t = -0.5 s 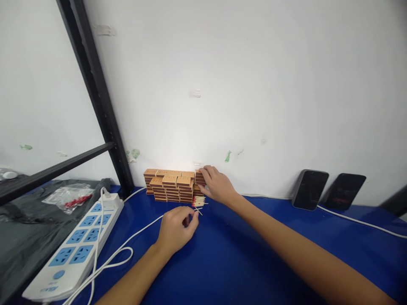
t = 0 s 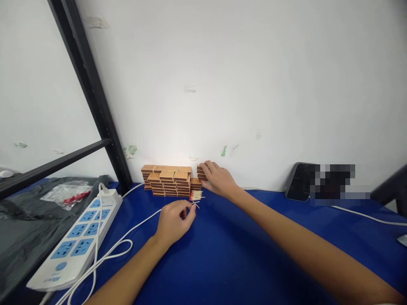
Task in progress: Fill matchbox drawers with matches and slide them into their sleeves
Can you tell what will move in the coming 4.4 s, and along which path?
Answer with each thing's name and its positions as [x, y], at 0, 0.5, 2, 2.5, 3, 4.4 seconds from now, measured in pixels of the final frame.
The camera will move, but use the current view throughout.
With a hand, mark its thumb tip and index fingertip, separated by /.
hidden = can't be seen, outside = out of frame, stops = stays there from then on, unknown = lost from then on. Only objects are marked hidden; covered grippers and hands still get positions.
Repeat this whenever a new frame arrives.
small stack of orange matchboxes: [202, 172] [213, 236] [211, 239] stops
left hand: [193, 205]/[191, 213] [208, 224]/[205, 212] [221, 256]/[218, 223] [221, 255]/[218, 225] [222, 256]/[218, 228] [222, 254]/[218, 230]
right hand: [204, 180]/[200, 167] [213, 253]/[207, 223] [199, 186]/[193, 177] [199, 188]/[194, 189] [198, 188]/[195, 184] [199, 188]/[196, 182]

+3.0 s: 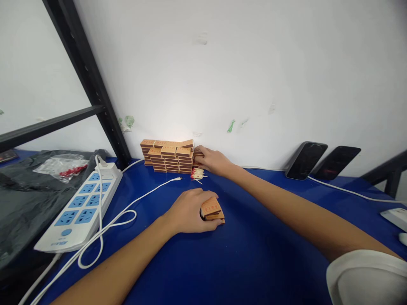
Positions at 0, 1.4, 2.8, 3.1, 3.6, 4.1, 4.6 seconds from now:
orange matchbox: hidden hidden [224, 159] [232, 183] [235, 186] stops
orange matchbox: hidden hidden [223, 164] [229, 189] [228, 203] stops
right hand: [198, 165]/[195, 161] [200, 165]/[197, 159] [223, 167]/[221, 159] [226, 182]/[227, 175] [217, 170]/[216, 168] [216, 175]/[212, 166] [214, 180]/[206, 180]

